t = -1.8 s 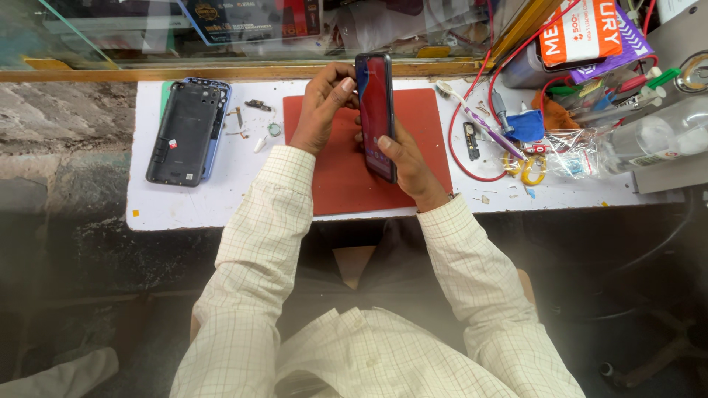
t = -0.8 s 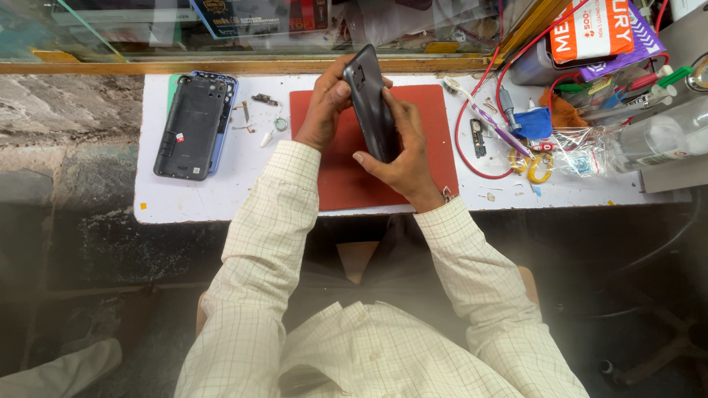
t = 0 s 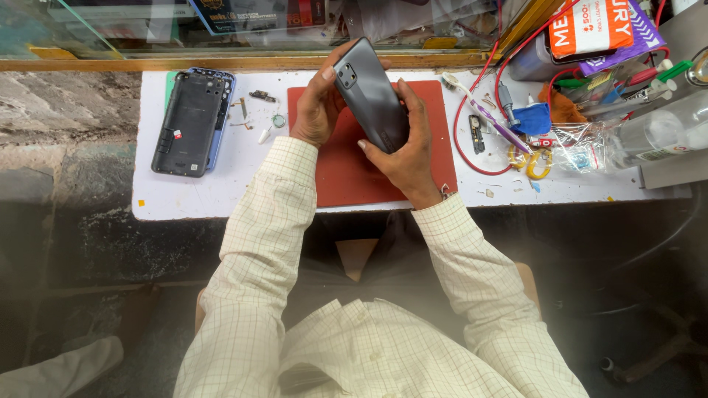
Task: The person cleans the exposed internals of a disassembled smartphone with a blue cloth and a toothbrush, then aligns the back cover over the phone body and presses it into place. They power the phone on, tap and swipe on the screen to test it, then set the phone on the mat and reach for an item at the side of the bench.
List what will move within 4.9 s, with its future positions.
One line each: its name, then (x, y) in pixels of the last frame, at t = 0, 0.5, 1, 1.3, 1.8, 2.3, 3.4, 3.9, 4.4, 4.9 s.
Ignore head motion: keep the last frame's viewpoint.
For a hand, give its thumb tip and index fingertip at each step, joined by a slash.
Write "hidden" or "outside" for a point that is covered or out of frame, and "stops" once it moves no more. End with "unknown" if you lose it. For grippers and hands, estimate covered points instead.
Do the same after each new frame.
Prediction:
gray smartphone: (372, 95) (366, 100) (372, 103) (366, 96) (368, 99) (369, 111) (396, 96) (382, 115) stops
left hand: (330, 68)/(360, 39) (336, 68)/(351, 38) (341, 58)/(341, 60) (344, 58)/(345, 65) (344, 58)/(346, 69) (334, 63)/(351, 51) (376, 92)/(365, 102) (363, 81)/(364, 42) (380, 84)/(359, 49) (367, 76)/(369, 36)
right hand: (362, 143)/(401, 81) (364, 145)/(380, 97) (384, 122)/(388, 106) (380, 109)/(373, 95) (390, 111)/(385, 96) (382, 134)/(380, 97) (391, 110)/(396, 87) (394, 105)/(375, 101) (397, 101)/(361, 110) (402, 102)/(366, 108)

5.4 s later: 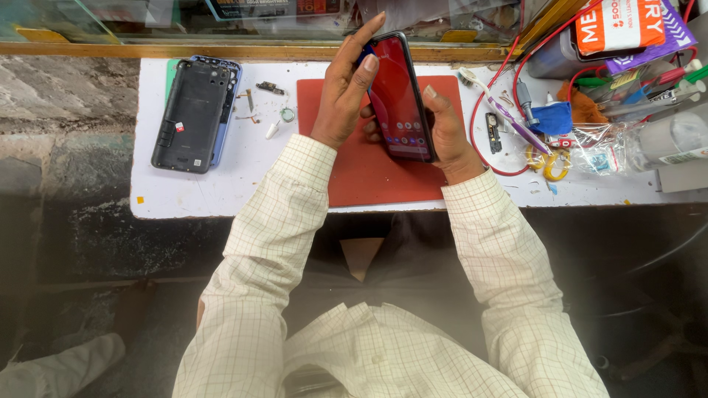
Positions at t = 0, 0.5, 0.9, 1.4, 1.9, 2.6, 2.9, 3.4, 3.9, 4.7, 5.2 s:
gray smartphone: (398, 98) (399, 99) (395, 99) (389, 95) (382, 94) (381, 90) (380, 92) (418, 95) (417, 94) (419, 88) (428, 87)
left hand: (373, 59)/(380, 17) (379, 64)/(382, 24) (359, 54)/(375, 35) (357, 49)/(372, 35) (338, 44)/(357, 42) (320, 46)/(356, 35) (317, 51)/(357, 32) (371, 62)/(378, 36) (362, 60)/(375, 39) (398, 84)/(397, 60) (408, 88)/(405, 67)
right hand: (431, 87)/(377, 89) (424, 89)/(377, 97) (432, 90)/(371, 99) (407, 151)/(393, 111) (406, 140)/(416, 103) (381, 154)/(425, 91) (380, 156)/(425, 91) (479, 117)/(413, 117) (481, 113)/(413, 114) (462, 128)/(408, 116) (444, 127)/(423, 109)

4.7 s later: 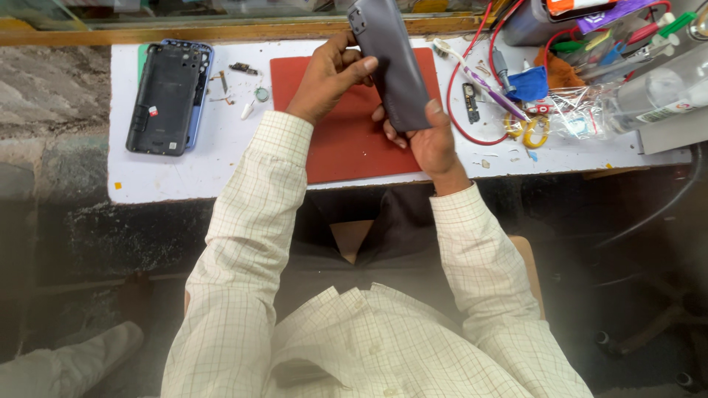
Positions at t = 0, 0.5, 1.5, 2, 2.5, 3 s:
gray smartphone: (395, 63) (404, 62) (340, 126) (345, 127) stops
clear plastic bag: (574, 113) (574, 113) (574, 113) (574, 113) (589, 104) (635, 97)
left hand: (374, 61)/(373, 37) (385, 64)/(381, 43) (320, 156)/(321, 113) (320, 165)/(323, 114) (322, 164)/(320, 99) (322, 164)/(319, 100)
right hand: (438, 100)/(386, 93) (421, 100)/(401, 85) (389, 134)/(357, 107) (584, 132)/(607, 128) (600, 120)/(633, 124) outside

